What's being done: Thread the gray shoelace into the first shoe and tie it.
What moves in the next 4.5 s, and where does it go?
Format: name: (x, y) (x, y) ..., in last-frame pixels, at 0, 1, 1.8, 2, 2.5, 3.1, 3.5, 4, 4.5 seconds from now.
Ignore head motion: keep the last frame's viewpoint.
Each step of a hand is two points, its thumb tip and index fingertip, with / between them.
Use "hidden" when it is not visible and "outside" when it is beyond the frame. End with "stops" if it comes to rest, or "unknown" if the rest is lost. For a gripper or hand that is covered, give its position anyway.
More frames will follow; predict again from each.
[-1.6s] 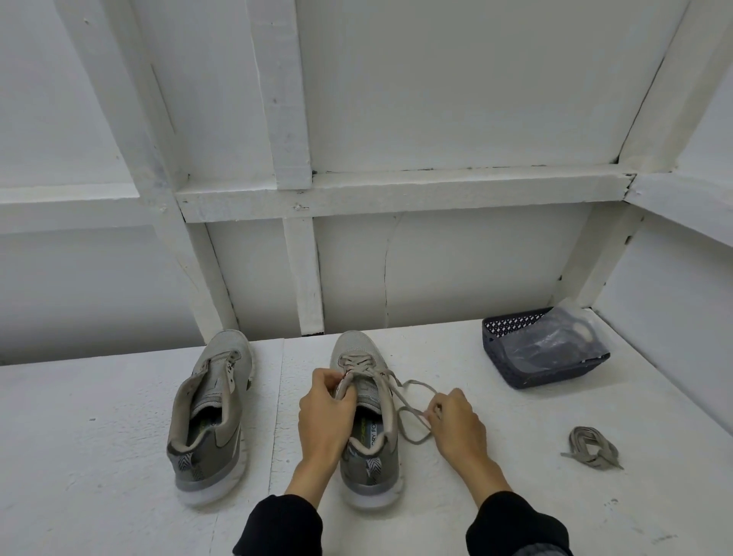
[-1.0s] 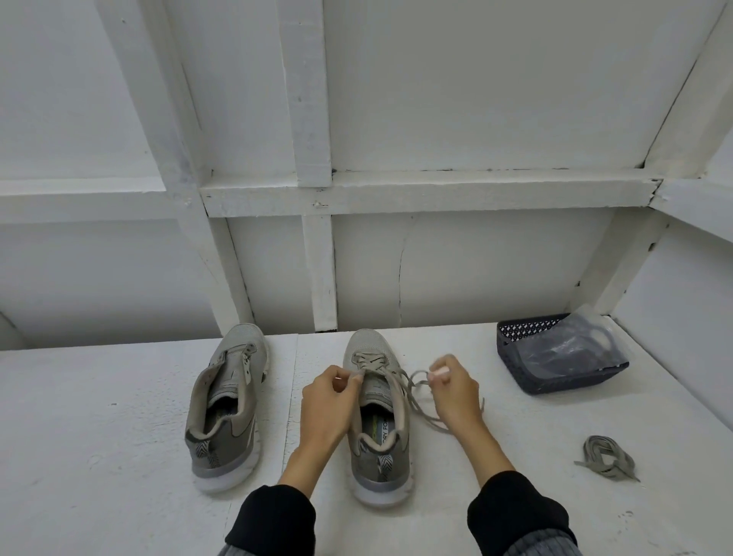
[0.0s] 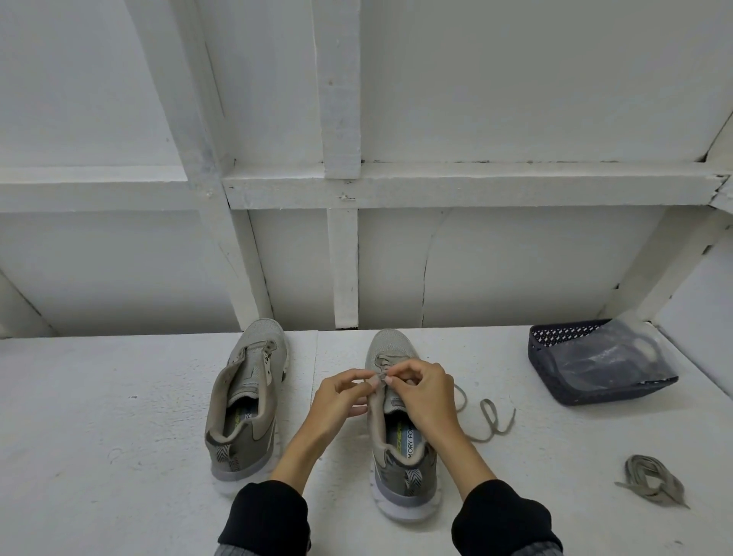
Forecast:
gray shoelace: (389, 369) (396, 369) (393, 370) (394, 371) (396, 370) (390, 364) (405, 364) (396, 361) (395, 368)
left hand: (375, 379)/(381, 376) (368, 358)/(371, 377) (338, 357)/(346, 383) (336, 362)/(344, 397) (372, 372)/(370, 390) (371, 327)/(392, 334) (396, 356)/(387, 349) (351, 347)/(370, 339) (319, 377)/(332, 371)
right hand: (385, 378)/(384, 374) (410, 385)/(423, 390) (409, 384)/(421, 389) (411, 384)/(420, 385) (426, 378)/(422, 391) (434, 352)/(427, 357) (421, 348)/(408, 359) (443, 329)/(435, 350) (454, 352)/(444, 343)

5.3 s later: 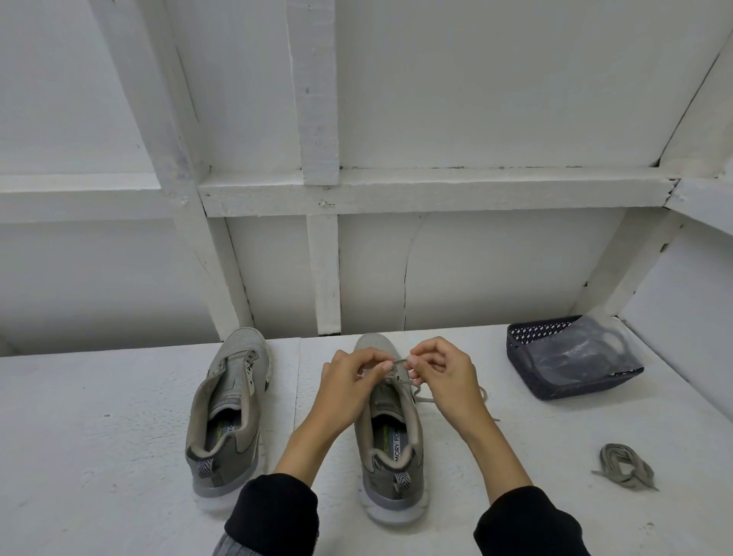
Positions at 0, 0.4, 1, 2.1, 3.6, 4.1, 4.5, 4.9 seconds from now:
gray shoelace: (396, 371) (391, 375) (388, 374) (389, 372) (416, 392) (424, 398) (395, 375) (378, 377)
left hand: (392, 360)/(399, 362) (386, 359)/(389, 361) (395, 375)/(393, 374) (404, 373)/(402, 374) (378, 386)/(375, 382) (374, 386)/(372, 392) (375, 386)/(374, 395) (364, 391)/(366, 395)
right hand: (410, 357)/(409, 356) (396, 385)/(401, 385) (416, 386)/(408, 392) (416, 384)/(405, 387) (479, 420)/(471, 424) (487, 405)/(482, 405) (403, 374)/(402, 370) (376, 384)/(379, 382)

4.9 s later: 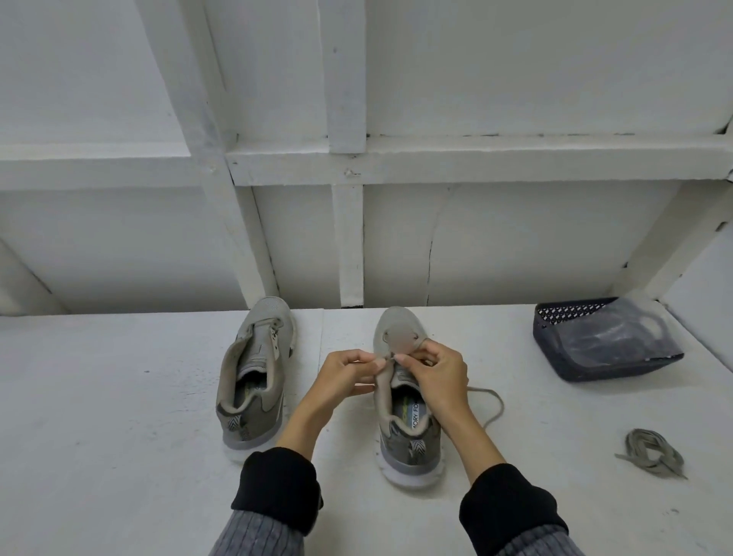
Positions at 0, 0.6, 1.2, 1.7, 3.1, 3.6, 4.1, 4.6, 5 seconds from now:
gray shoelace: (399, 349) (398, 350) (397, 351) (402, 347) (396, 340) (409, 347) (402, 343) (426, 348) (422, 357)
left hand: (385, 362)/(386, 365) (381, 355)/(386, 364) (326, 337)/(334, 337) (381, 350)/(383, 369) (379, 288)/(400, 301) (406, 334)/(415, 336) (339, 315)/(345, 316) (424, 328)/(432, 324) (418, 342)/(419, 348)
right hand: (396, 355)/(399, 354) (388, 359)/(399, 360) (406, 367)/(425, 350) (431, 359)/(425, 368) (442, 343)/(437, 348) (423, 334)/(417, 321) (456, 326)/(442, 330) (444, 329)/(442, 326) (434, 342)/(432, 338)

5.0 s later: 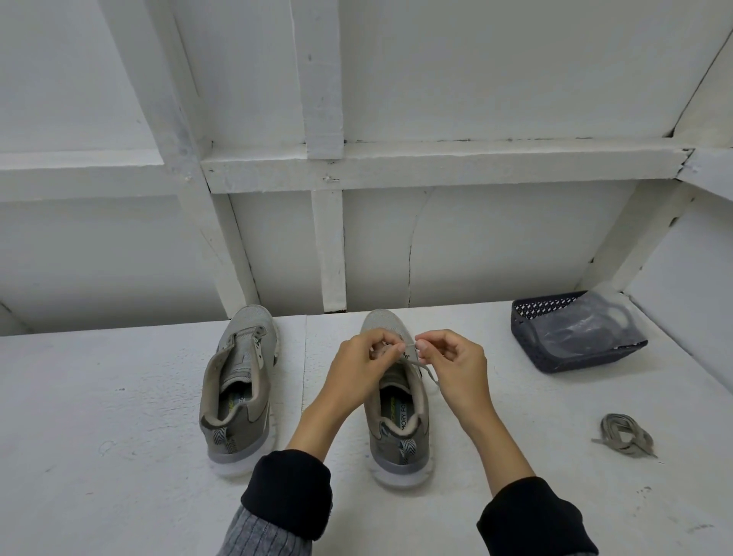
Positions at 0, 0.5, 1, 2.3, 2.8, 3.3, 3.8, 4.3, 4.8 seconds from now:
gray shoelace: (408, 357) (393, 351) (391, 350) (423, 372) (427, 374) (422, 371) (391, 354) stops
left hand: (403, 342)/(404, 348) (398, 356)/(397, 356) (408, 359)/(409, 353) (377, 368)/(374, 363) (383, 365)/(376, 366) (383, 367)/(377, 373) (374, 370)/(377, 377) (373, 367)/(377, 374) (332, 354)/(342, 361)
right hand: (419, 342)/(416, 338) (419, 365)/(414, 371) (420, 364)/(413, 368) (494, 405)/(490, 424) (495, 407)/(497, 413) (471, 397)/(467, 399) (393, 364)/(391, 362) (384, 364)/(389, 360) (387, 370)/(399, 354)

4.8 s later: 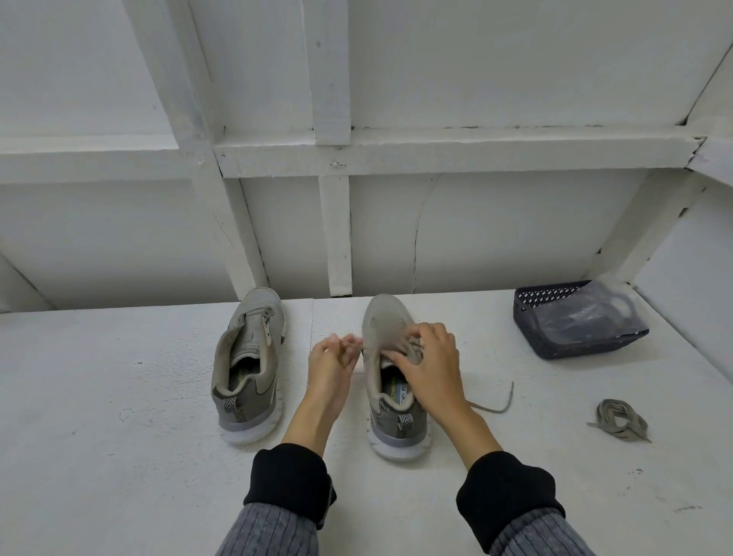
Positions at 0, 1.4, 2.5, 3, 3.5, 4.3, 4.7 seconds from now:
left hand: (337, 334)/(346, 341) (365, 327)/(375, 325) (375, 321)/(374, 323) (378, 321)/(376, 324) (381, 330)/(384, 327) (379, 325)/(378, 331) (386, 335)/(388, 337)
right hand: (388, 350)/(401, 335) (421, 331)/(409, 327) (406, 319)/(400, 322) (406, 324)/(398, 325) (404, 334)/(392, 328) stops

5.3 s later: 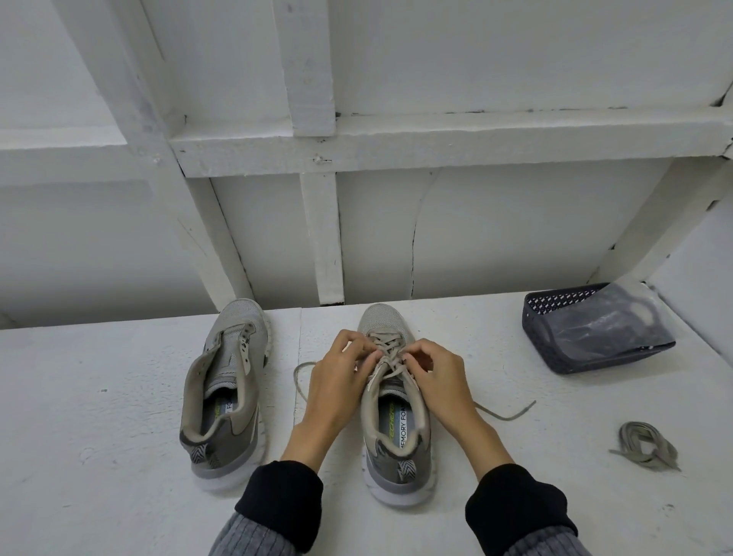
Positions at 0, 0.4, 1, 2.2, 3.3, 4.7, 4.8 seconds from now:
left hand: (379, 351)/(378, 353) (376, 348)/(371, 351) (380, 353)/(379, 354) (368, 349)/(364, 363) (375, 359)/(376, 363) (334, 393)/(333, 404) (341, 389)/(341, 388)
right hand: (405, 354)/(399, 354) (413, 349)/(412, 354) (406, 353)/(400, 353) (411, 350)/(419, 360) (414, 359)/(408, 364) (441, 402)/(443, 415) (432, 395)/(430, 393)

